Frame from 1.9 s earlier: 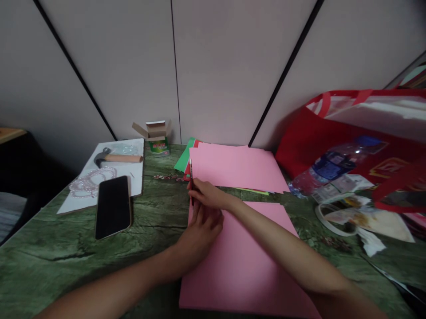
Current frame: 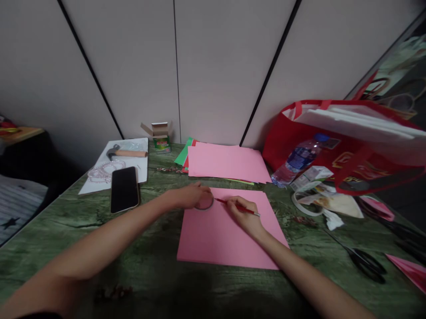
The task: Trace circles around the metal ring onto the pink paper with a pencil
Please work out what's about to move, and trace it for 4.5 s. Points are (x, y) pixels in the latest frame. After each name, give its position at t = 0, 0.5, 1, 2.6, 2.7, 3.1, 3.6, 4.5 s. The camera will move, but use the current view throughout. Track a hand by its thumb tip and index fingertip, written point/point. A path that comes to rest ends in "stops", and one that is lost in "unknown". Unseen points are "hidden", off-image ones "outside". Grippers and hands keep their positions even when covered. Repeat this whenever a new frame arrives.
red pencil: (238, 207) (233, 225) (204, 231) (274, 214) (274, 213) (259, 212) (253, 211) (244, 182)
metal ring: (204, 200) (203, 201) (202, 201) hidden (203, 197) (206, 191) (216, 200) (216, 200)
right hand: (228, 202)/(226, 204) (225, 218)/(221, 219) (199, 227)/(193, 220) (261, 218)/(261, 205) (260, 218)/(260, 204) (248, 218)/(248, 203) (243, 216)/(242, 202) (237, 182)/(232, 182)

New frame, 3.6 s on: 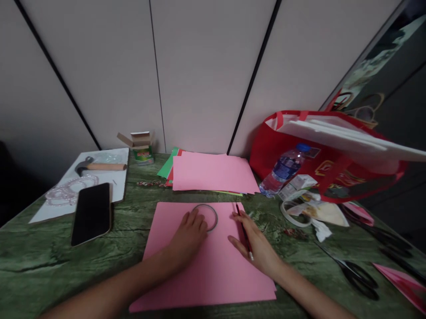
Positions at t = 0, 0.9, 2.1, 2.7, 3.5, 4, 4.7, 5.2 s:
red pencil: (244, 230) (232, 198) (183, 197) (182, 194) (214, 185) (236, 202) (242, 241) (215, 270)
left hand: (198, 232)/(204, 227) (209, 233)/(218, 222) (206, 238)/(218, 221) (207, 236)/(217, 222) (206, 235)/(217, 222) (195, 226)/(211, 224) (195, 226)/(209, 224) (194, 225)/(210, 219)
right hand: (233, 236)/(232, 220) (225, 198)/(220, 197) (180, 205)/(182, 208) (180, 200)/(184, 203) (207, 190)/(211, 196) (228, 202)/(224, 204) (228, 233)/(226, 236) (208, 263)/(198, 253)

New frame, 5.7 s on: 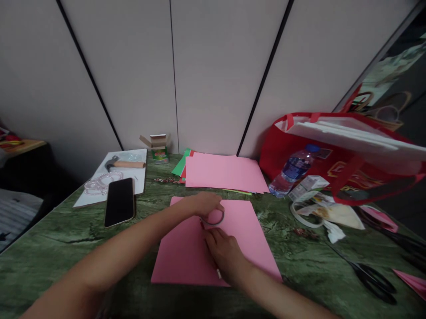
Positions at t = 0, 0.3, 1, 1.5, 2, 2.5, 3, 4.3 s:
red pencil: (210, 249) (227, 259) (244, 249) (274, 238) (277, 236) (277, 235) (275, 235) (237, 183)
metal ring: (213, 214) (213, 214) (214, 213) (213, 211) (243, 213) stops
left hand: (206, 215)/(219, 214) (206, 215)/(218, 215) (205, 215)/(220, 214) (207, 225)/(207, 225) (235, 227)/(243, 226) (237, 226)/(240, 224) (239, 228)/(244, 224) (248, 230)/(256, 220)
right hand: (210, 246)/(203, 233) (222, 255)/(215, 246) (237, 242)/(228, 235) (262, 240)/(262, 234) (263, 240)/(264, 229) (263, 240)/(263, 228) (261, 239)/(261, 228) (232, 182)/(231, 189)

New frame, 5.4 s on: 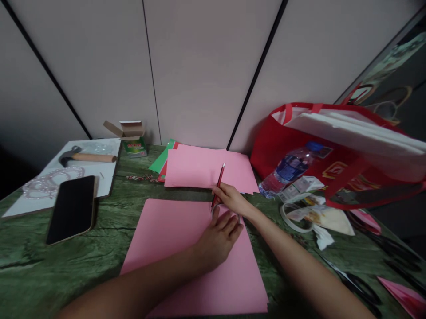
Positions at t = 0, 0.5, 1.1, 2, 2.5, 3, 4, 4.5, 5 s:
red pencil: (218, 187) (209, 194) (226, 181) (268, 208) (271, 217) (268, 257) (218, 255) (219, 257) (244, 285)
left hand: (235, 239)/(243, 226) (235, 239)/(243, 226) (230, 239)/(241, 227) (231, 232)/(239, 226) (225, 221)/(237, 224) stops
right hand: (212, 187)/(215, 195) (205, 198)/(210, 204) (220, 181)/(224, 190) (260, 206)/(253, 206) (259, 215)/(252, 215) (254, 247)/(250, 243) (220, 242)/(214, 229) (223, 244)/(215, 239) (239, 263)/(233, 263)

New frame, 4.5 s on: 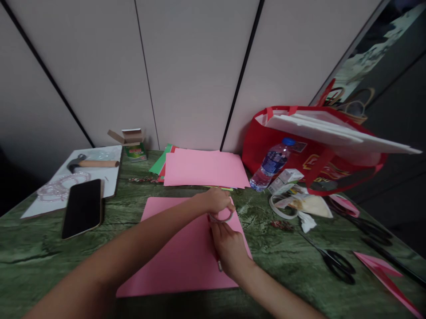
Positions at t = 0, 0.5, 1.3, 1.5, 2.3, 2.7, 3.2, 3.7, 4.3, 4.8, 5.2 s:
red pencil: (214, 243) (235, 261) (256, 260) (255, 262) (264, 259) (276, 251) (293, 246) (270, 251) (265, 213) (225, 204) (218, 208)
metal ring: (222, 211) (221, 210) (221, 209) (221, 210) (229, 244) stops
left hand: (217, 214)/(231, 212) (218, 214)/(232, 211) (217, 223)/(218, 224) (213, 220)/(215, 226) (222, 261)/(222, 262) (225, 262)/(223, 260) (226, 263)/(224, 257) (226, 264)/(222, 259) (236, 274)/(244, 270) (230, 268)/(246, 270) (229, 268)/(247, 269)
right hand: (218, 231)/(210, 227) (230, 243)/(226, 246) (247, 249)/(240, 239) (246, 251)/(241, 243) (257, 250)/(250, 244) (262, 238)/(261, 234) (271, 234)/(278, 229) (254, 240)/(253, 236) (255, 216)/(247, 218) (219, 208)/(220, 217) (213, 213)/(216, 221)

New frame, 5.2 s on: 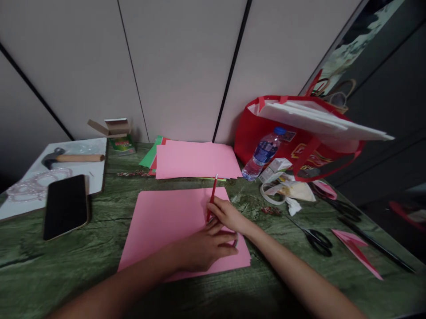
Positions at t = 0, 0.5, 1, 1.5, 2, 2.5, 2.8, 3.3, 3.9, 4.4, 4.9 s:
red pencil: (212, 198) (219, 192) (241, 197) (261, 209) (261, 213) (276, 247) (275, 269) (257, 287) (279, 268) (216, 199) (189, 222)
left hand: (224, 254)/(240, 254) (222, 253)/(239, 254) (219, 249)/(239, 258) (227, 250)/(230, 259) (221, 243)/(228, 252) (225, 245)/(231, 252) (222, 247)/(235, 250) (221, 248)/(236, 245) (222, 247)/(237, 249) (230, 243)/(230, 247) (234, 241)/(236, 239)
right hand: (207, 204)/(210, 211) (214, 196)/(217, 204) (235, 199)/(237, 209) (253, 210)/(248, 213) (251, 215)/(247, 216) (261, 244)/(254, 245) (254, 266)/(249, 268) (246, 283)/(236, 279) (266, 262)/(260, 262) (213, 204)/(214, 205) (201, 234)/(202, 240)

